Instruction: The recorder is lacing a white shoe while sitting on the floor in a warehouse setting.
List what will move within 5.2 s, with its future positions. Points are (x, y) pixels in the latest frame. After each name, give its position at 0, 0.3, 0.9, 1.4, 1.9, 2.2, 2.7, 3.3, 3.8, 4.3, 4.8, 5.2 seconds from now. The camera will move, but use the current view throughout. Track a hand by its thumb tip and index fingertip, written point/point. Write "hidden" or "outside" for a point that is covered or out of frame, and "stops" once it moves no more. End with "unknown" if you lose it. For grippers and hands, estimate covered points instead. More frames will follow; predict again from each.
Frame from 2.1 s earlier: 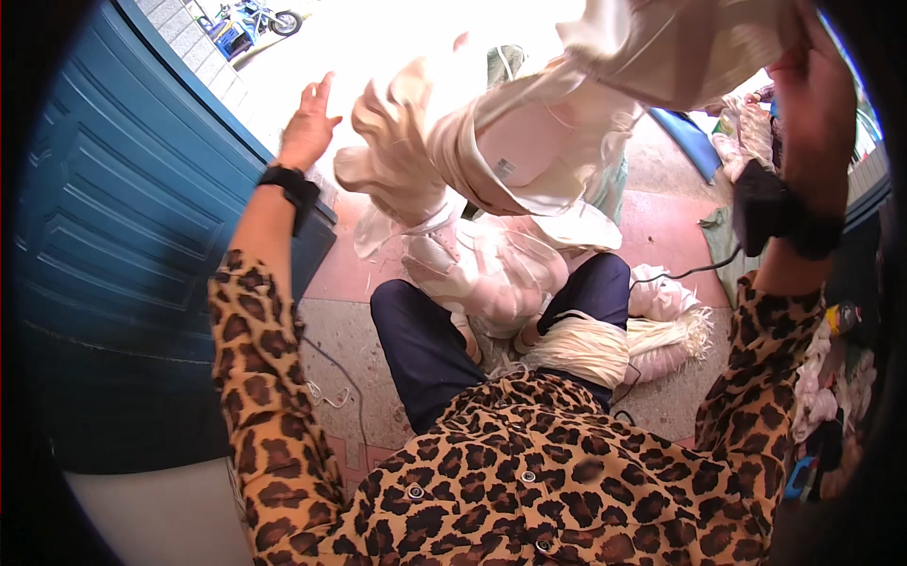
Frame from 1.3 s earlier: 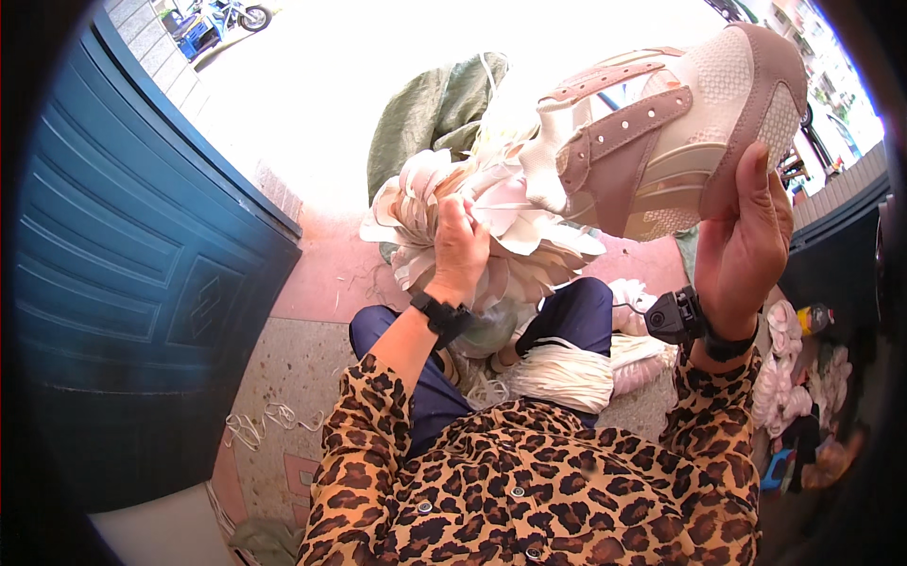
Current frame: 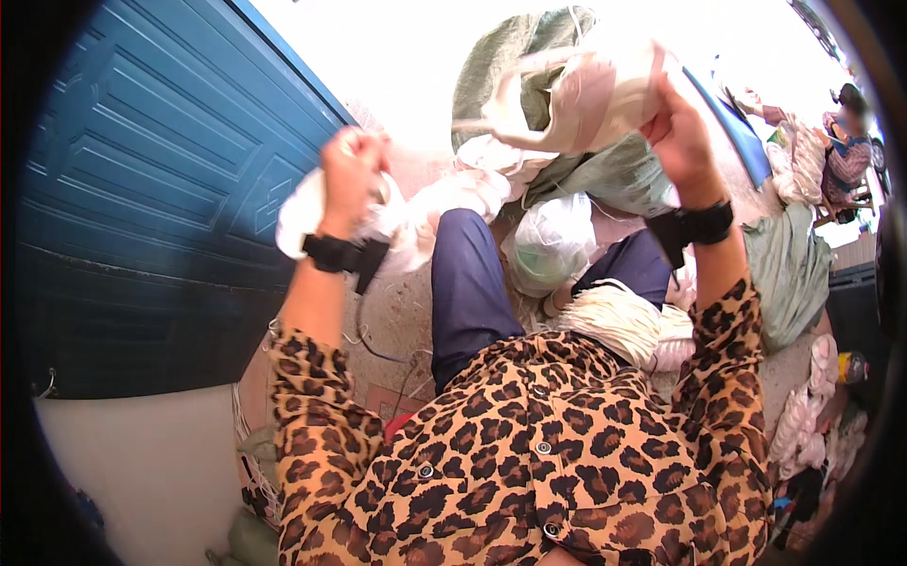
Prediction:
white and pink shoe upper: (581, 99) (571, 218) (572, 234) (547, 230) (549, 227) (551, 227) (547, 221) (547, 221) (545, 236) stops
strung bundle of shoe uppers: (418, 212) (425, 263) (487, 186) stops
white shoelace: hidden hidden hidden hidden hidden (586, 300) (602, 266) (557, 275) (551, 227) (547, 224) stops
left hand: (378, 144)/(379, 153) (452, 276)/(446, 285) (529, 255)/(513, 244) (524, 268)/(510, 264) (526, 274)/(514, 271) (545, 279)/(543, 277) (589, 283)/(590, 281) (548, 284)/(545, 289) (540, 230)/(528, 217) stops
right hand: (660, 79)/(633, 74) (619, 188)/(603, 190) (606, 208)/(589, 210) (575, 254)/(578, 244) (570, 261)/(575, 252) (595, 297)/(595, 295) (626, 258)/(628, 254) (573, 270)/(567, 262) (564, 228)/(560, 235) (560, 226)/(561, 231) (555, 223)/(557, 230) (553, 218)/(550, 224)

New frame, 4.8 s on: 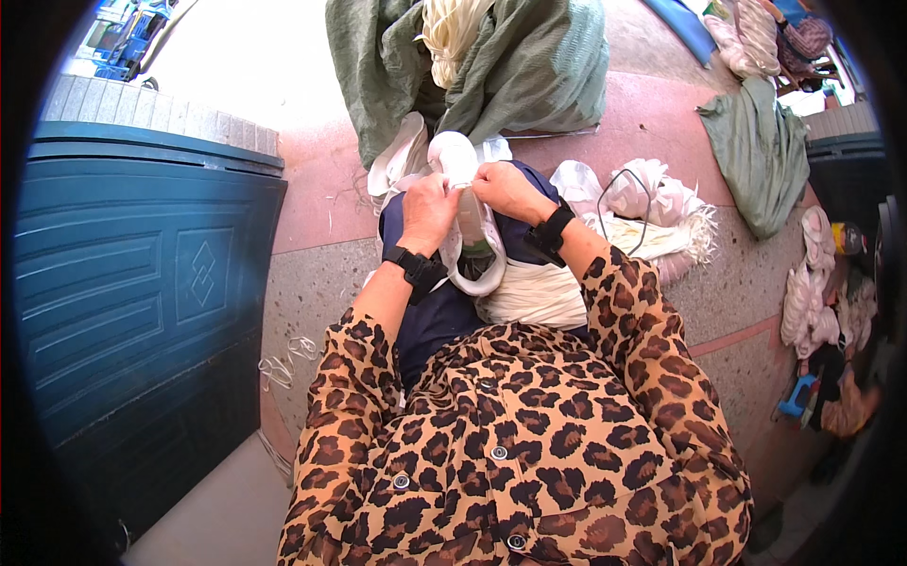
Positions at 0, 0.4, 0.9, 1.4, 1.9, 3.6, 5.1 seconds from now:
white shoelace: (465, 185) (460, 189) (471, 185) (467, 187) (465, 185) (322, 245) (480, 186)
left hand: (459, 190)/(445, 188) (460, 192)/(447, 184) (461, 192)/(448, 186) (460, 191)/(449, 188) (459, 188)/(447, 187) (151, 329)/(149, 331) (466, 186)/(471, 188)
right hand: (476, 183)/(482, 188) (470, 180)/(471, 185) (482, 188)/(483, 189) (483, 190)/(484, 191) (477, 186)/(480, 189) (496, 195)/(501, 183) (493, 186)/(495, 192)

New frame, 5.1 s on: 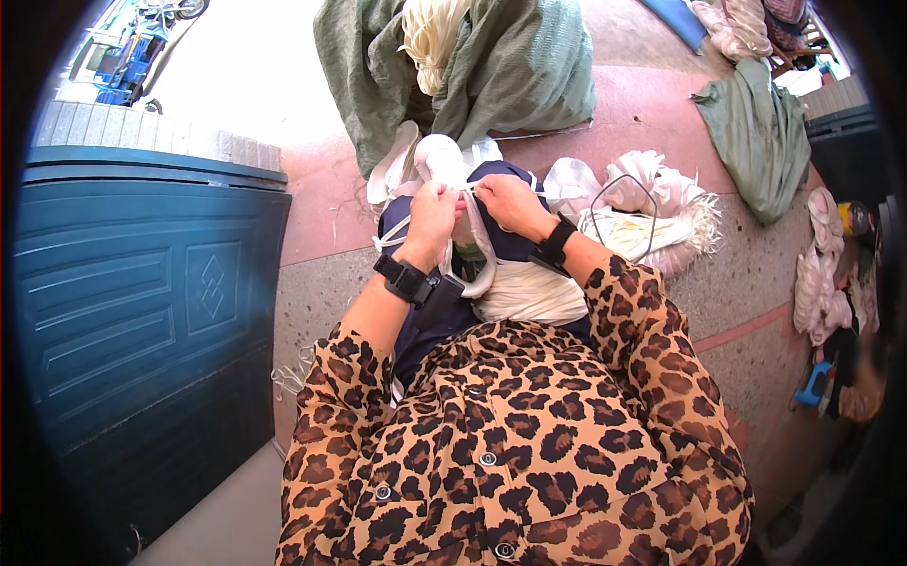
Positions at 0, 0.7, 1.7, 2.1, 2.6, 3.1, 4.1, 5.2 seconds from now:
white and pink shoe upper: (456, 205) (453, 206) (456, 201) (454, 199) (453, 205) (456, 218) (460, 224) (457, 206)
white shoelace: (468, 190) (452, 191) (463, 186) (467, 186) (478, 184) (629, 204) (504, 209) (447, 199)
left hand: (453, 191)/(459, 193) (438, 193)/(442, 178) (454, 195)/(447, 195) (460, 202)/(455, 199) (452, 170)/(433, 161) (448, 168)/(423, 150) (447, 165)/(421, 164) (442, 206)/(441, 222)
right hand: (481, 189)/(484, 195) (468, 204)/(480, 197) (475, 201)/(473, 193) (474, 200)/(470, 193) (463, 240)/(470, 234) unknown

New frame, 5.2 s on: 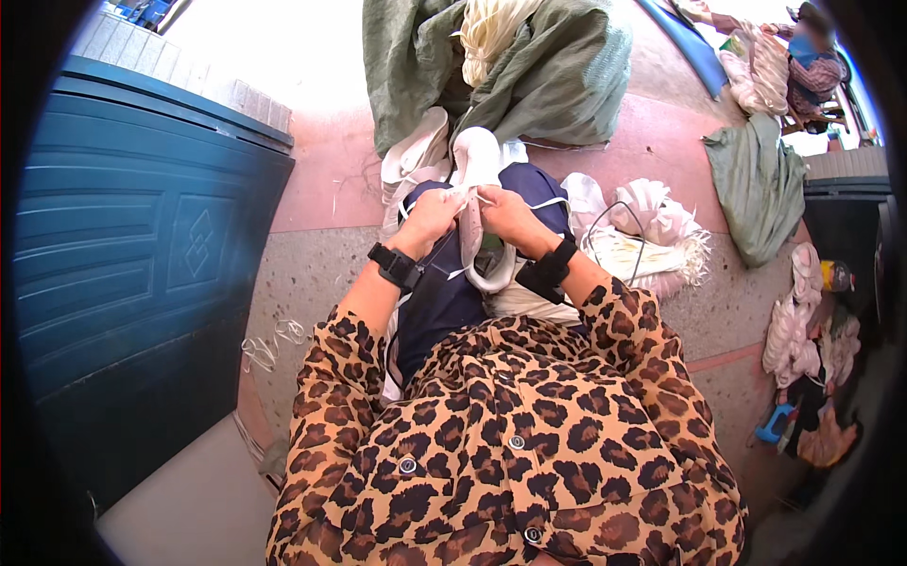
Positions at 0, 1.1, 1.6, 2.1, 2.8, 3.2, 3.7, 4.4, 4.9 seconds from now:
white and pink shoe upper: (479, 201) (474, 199) (474, 203) (480, 202) (495, 235) (495, 235) (479, 210) stops
white shoelace: (471, 192) (474, 191) (466, 195) (577, 177) (508, 197) (484, 177) (593, 191) (657, 172) (527, 194)
left hand: (466, 199)/(462, 214) (464, 188)/(458, 191) (471, 218)/(465, 199) (467, 209)/(460, 174) (503, 141)/(510, 142) (480, 146)/(483, 147) (453, 165)/(458, 162) (464, 178)/(458, 176) (464, 181)/(457, 177)
right hand: (474, 206)/(468, 201) (481, 198)/(471, 197) (470, 202)/(474, 203) (695, 196)/(694, 204) (537, 107)/(540, 134) (491, 129)/(470, 132) (649, 31)/(597, 36) outside (498, 243)/(497, 236)

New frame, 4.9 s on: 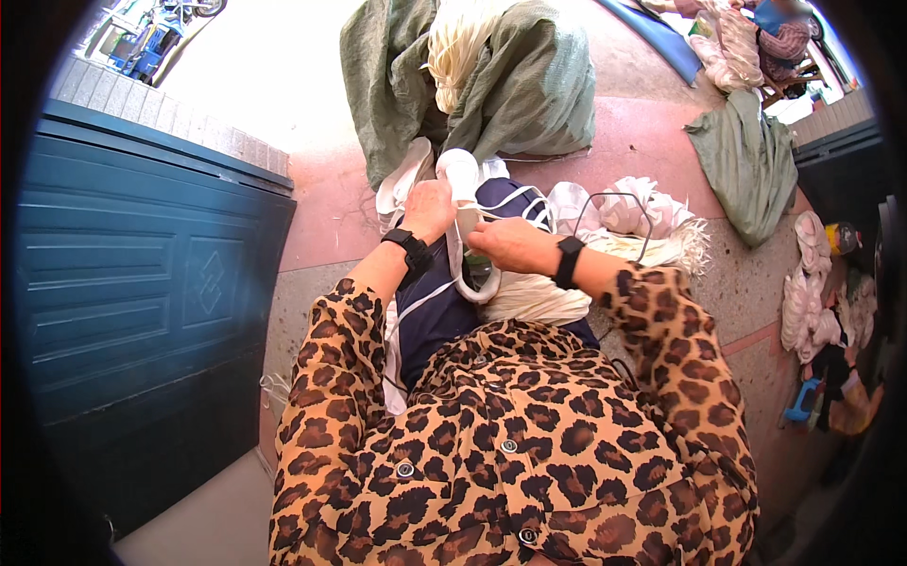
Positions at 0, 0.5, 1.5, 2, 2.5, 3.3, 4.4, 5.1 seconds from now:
white shoelace: (503, 202) (494, 201) (504, 193) (478, 199) (463, 202) (459, 209) (457, 208) (478, 210)
left hand: (447, 199)/(441, 197) (446, 181)/(441, 181) (455, 183)/(453, 167) (458, 190)/(454, 183) (202, 200)/(204, 213) (432, 226)/(437, 228) (449, 232)/(440, 229) (463, 213)/(463, 202)
right hand: (482, 250)/(481, 245) (481, 244)/(480, 241) (524, 155)/(511, 153) unknown

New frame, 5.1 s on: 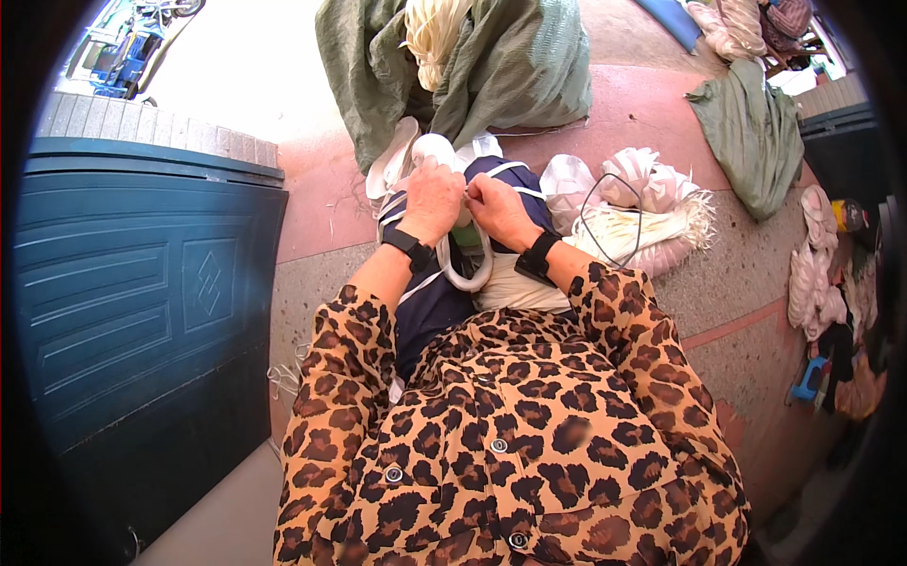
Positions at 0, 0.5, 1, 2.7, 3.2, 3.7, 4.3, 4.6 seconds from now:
white shoelace: (471, 191) (487, 167) (601, 138) hidden hidden (503, 163) (436, 197) (453, 196)
left hand: (455, 194)/(455, 183) (478, 166)/(477, 163) (473, 164)/(475, 163) (442, 201)/(434, 198) (505, 210)/(510, 193) (407, 127)/(415, 137) (219, 200)/(239, 200) (425, 220)/(430, 222)
right hand: (475, 199)/(475, 195) (474, 202)/(470, 199) (828, 65)/(819, 58) unknown

